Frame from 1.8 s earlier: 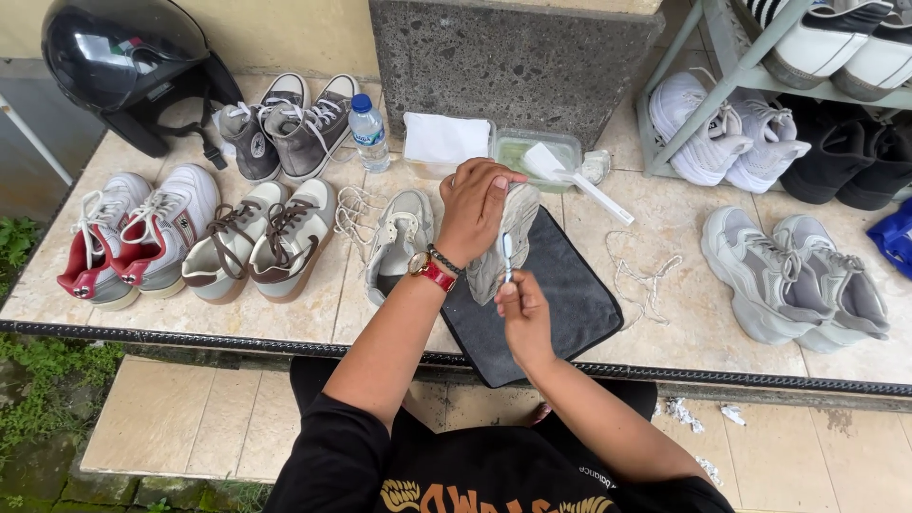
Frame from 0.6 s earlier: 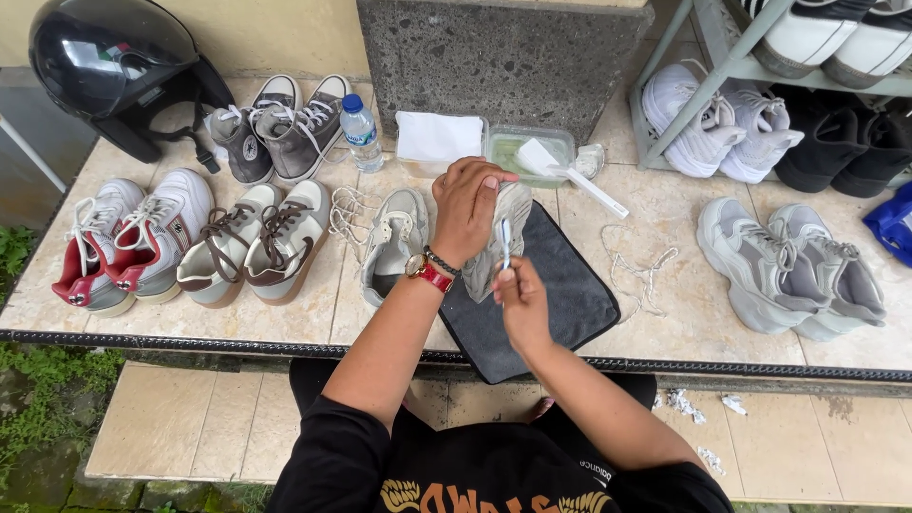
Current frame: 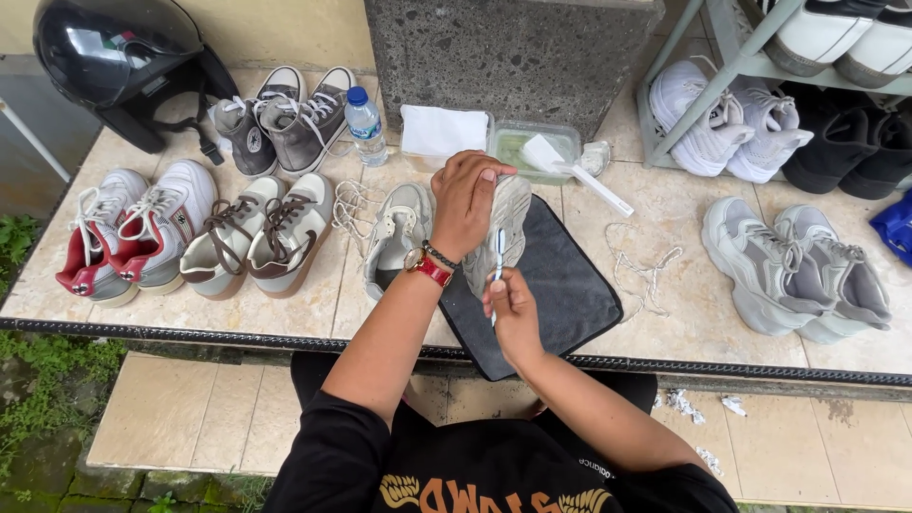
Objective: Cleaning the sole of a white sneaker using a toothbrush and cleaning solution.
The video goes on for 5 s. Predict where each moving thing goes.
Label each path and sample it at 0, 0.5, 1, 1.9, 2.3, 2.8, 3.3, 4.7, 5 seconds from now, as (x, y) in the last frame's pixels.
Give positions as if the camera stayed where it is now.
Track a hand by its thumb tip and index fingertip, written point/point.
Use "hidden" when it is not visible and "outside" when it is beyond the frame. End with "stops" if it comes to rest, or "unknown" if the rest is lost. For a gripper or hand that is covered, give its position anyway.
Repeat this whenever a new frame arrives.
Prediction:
white and blue toothbrush: (499, 271) (510, 252) (526, 243) (541, 240) (541, 239) (543, 230) (531, 167) (518, 234) (526, 235)
left hand: (486, 170)/(513, 171) (491, 175)/(517, 175) (497, 177)/(521, 179) (487, 176)/(514, 179) (485, 176)/(515, 180) (483, 178)/(512, 181) (475, 184)/(502, 182) (455, 167)/(485, 173) (461, 172)/(492, 175)
right hand: (497, 281)/(486, 284) (510, 261)/(496, 263) (525, 248)/(513, 250) (541, 240)/(530, 242) (540, 235)/(529, 237) (540, 225)/(530, 226) (528, 172)/(529, 167) (521, 233)/(519, 233) (525, 235)/(525, 234)

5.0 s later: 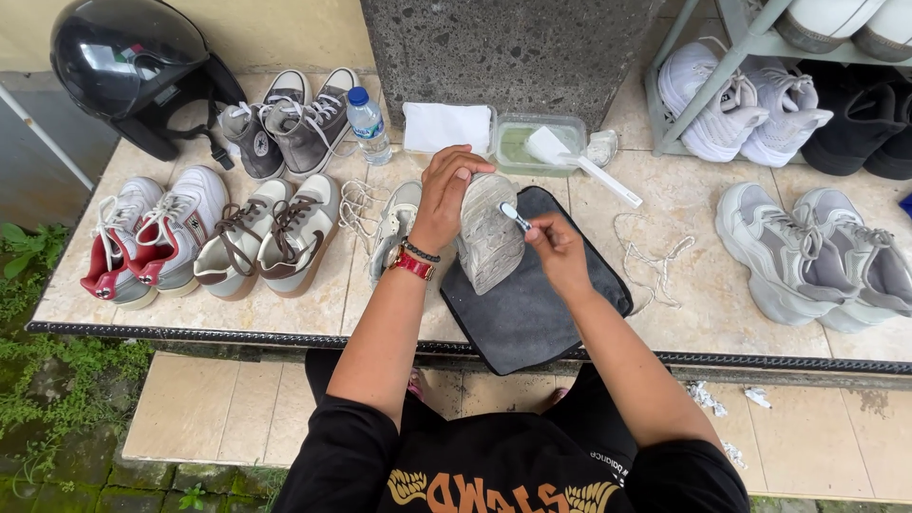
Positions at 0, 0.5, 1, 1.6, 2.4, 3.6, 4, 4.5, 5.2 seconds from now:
white and blue toothbrush: (532, 229) (540, 217) (540, 229) (543, 234) (545, 227) (535, 242) (526, 253) (531, 248) (525, 245)
left hand: (460, 168)/(491, 170) (475, 180)/(504, 182) (470, 179)/(499, 182) (473, 175)/(503, 177) (479, 178)/(507, 181) (489, 176)/(517, 178) (476, 175)/(506, 176) (479, 172)/(509, 173) (481, 168)/(510, 170)
right hand: (530, 229)/(530, 228) (539, 214)/(537, 214) (539, 227)/(537, 227) (544, 234)/(542, 233) (543, 227)/(542, 226) (530, 239)/(531, 237) (521, 250)/(522, 248) (530, 246)/(530, 245) (522, 245)/(524, 242)

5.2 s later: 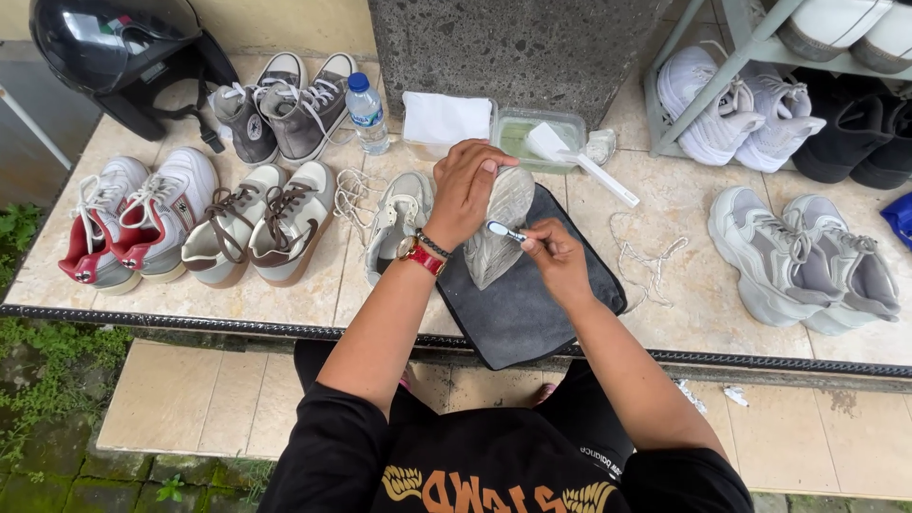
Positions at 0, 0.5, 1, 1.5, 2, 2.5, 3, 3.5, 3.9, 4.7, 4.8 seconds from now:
white unlaced sneaker: (494, 228) (494, 226) (493, 226) (496, 229) (498, 228) (499, 234) (503, 235) (506, 239) (506, 231) (514, 246) (513, 248)
white and blue toothbrush: (524, 239) (527, 244) (534, 233) (541, 223) (629, 269) (663, 210) (566, 183) (594, 183) (650, 181) (579, 186) (571, 186)
dark gray cloth with yellow underside: (529, 279) (529, 279) (529, 279) (529, 279) (534, 277) (539, 275) (510, 279) (517, 274) (533, 251) (519, 274) (520, 274)
left hand: (487, 159)/(516, 162) (479, 157)/(508, 158) (478, 162)/(506, 161) (487, 167)/(513, 168) (490, 173)/(502, 167) (501, 171)/(514, 178) (519, 160)/(519, 173) (524, 174)/(523, 179) (499, 179)/(512, 178) (549, 211)/(531, 199) (540, 204)/(527, 196)
right hand: (522, 239)/(523, 237) (524, 243)/(525, 241) (535, 234)/(534, 234) (542, 221)/(541, 222) (606, 293)/(625, 276) (613, 227)/(621, 231) (545, 173)/(541, 179) (570, 173)/(563, 186) (598, 163)/(586, 174) (556, 169)/(546, 194) (553, 166)/(540, 185)

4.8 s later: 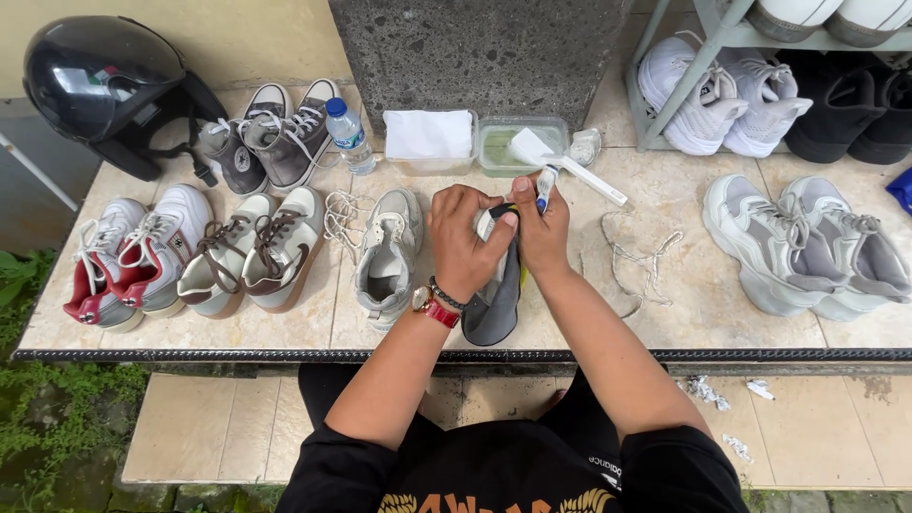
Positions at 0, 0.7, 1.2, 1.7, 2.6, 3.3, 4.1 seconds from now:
white unlaced sneaker: (489, 261) (484, 266) (489, 257) (487, 255) (489, 250) (481, 241) (494, 241)
white and blue toothbrush: (543, 194) (538, 189) (546, 200) (544, 205) (548, 190) (539, 233) (576, 207)
dark gray cloth with yellow underside: (497, 286) (500, 284) (505, 278) (507, 274) (505, 271) (498, 269) (517, 266)
left hand: (511, 215)/(499, 208) (494, 225)/(481, 217) (503, 231)/(488, 218) (495, 226)/(482, 215) (506, 210)/(491, 203) (461, 187)/(476, 190) (517, 182)/(503, 162)
right hand: (522, 176)/(513, 196) (521, 177)/(506, 207) (526, 185)/(514, 219) (529, 183)/(513, 217) (525, 168)/(513, 201) (499, 219)/(514, 230) (536, 190)/(544, 184)

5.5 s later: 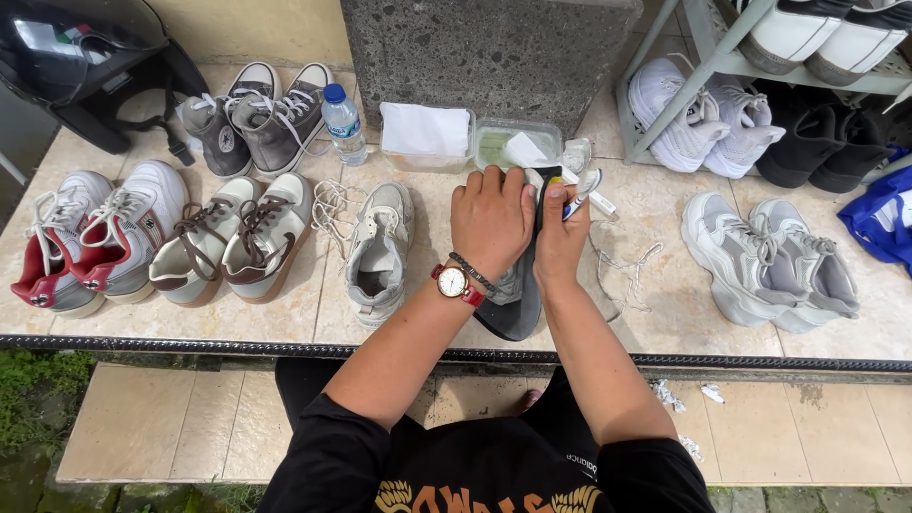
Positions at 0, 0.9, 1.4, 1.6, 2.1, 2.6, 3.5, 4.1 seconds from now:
white unlaced sneaker: (509, 245) (505, 241) (510, 249) (510, 252) (494, 252) (481, 240) (474, 258) (462, 254)
white and blue toothbrush: (577, 200) (570, 202) (581, 188) (595, 199) (650, 221) (699, 256) (563, 234) (533, 232)
dark gray cloth with yellow underside: (523, 278) (520, 281) (526, 286) (526, 287) (546, 272) (549, 289) (548, 303) (528, 276)
left hand: (532, 188)/(516, 184) (511, 182)/(501, 181) (524, 210)/(525, 194) (516, 208)/(531, 194) (482, 209)/(504, 191) (477, 205)/(490, 188) (496, 291)/(475, 239) (478, 298)/(459, 255)
right hand: (561, 182)/(554, 203) (558, 183)/(533, 209) (557, 178)/(541, 213) (583, 186)/(556, 215) (632, 206)/(608, 229) (663, 235)/(666, 247) (539, 253)/(551, 227) (520, 250)/(531, 227)

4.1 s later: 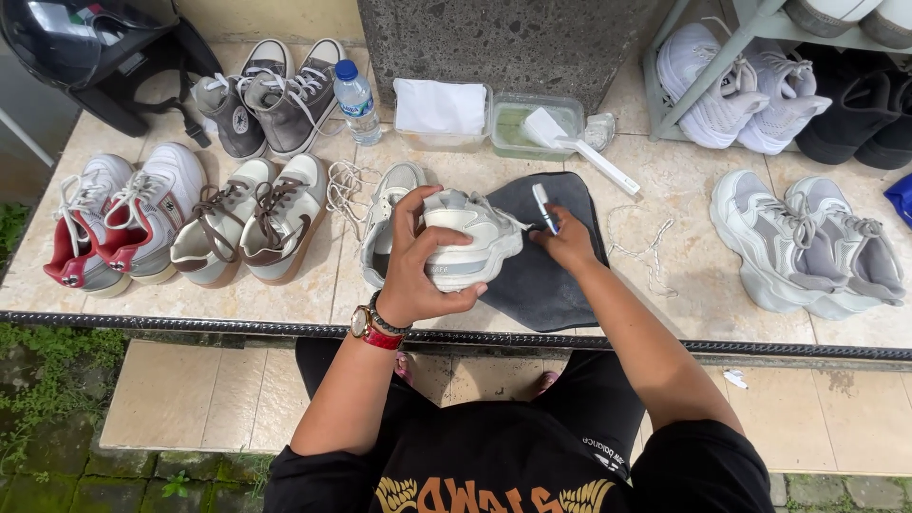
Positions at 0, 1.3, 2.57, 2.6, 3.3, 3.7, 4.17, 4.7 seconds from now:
white unlaced sneaker: (469, 239) (511, 249) (510, 251) (510, 250) (510, 248) (508, 248) (509, 237) (506, 234)
white and blue toothbrush: (547, 214) (555, 233) (564, 240) (565, 240) (566, 243) (560, 243) (566, 193) (528, 143)
left hand: (486, 285)/(466, 241) (496, 253)/(500, 227) (509, 249)/(511, 244) (512, 244)/(513, 240) (502, 251)/(510, 256) (506, 262)/(507, 253) (535, 286)/(528, 265) (533, 283)/(528, 277)
right hand: (534, 233)/(545, 208) (518, 259)/(546, 237) (542, 251)/(547, 252) (542, 251)/(547, 253) (541, 249)/(547, 255) (538, 252)/(544, 251) (571, 203)/(564, 193) (535, 154)/(536, 145)

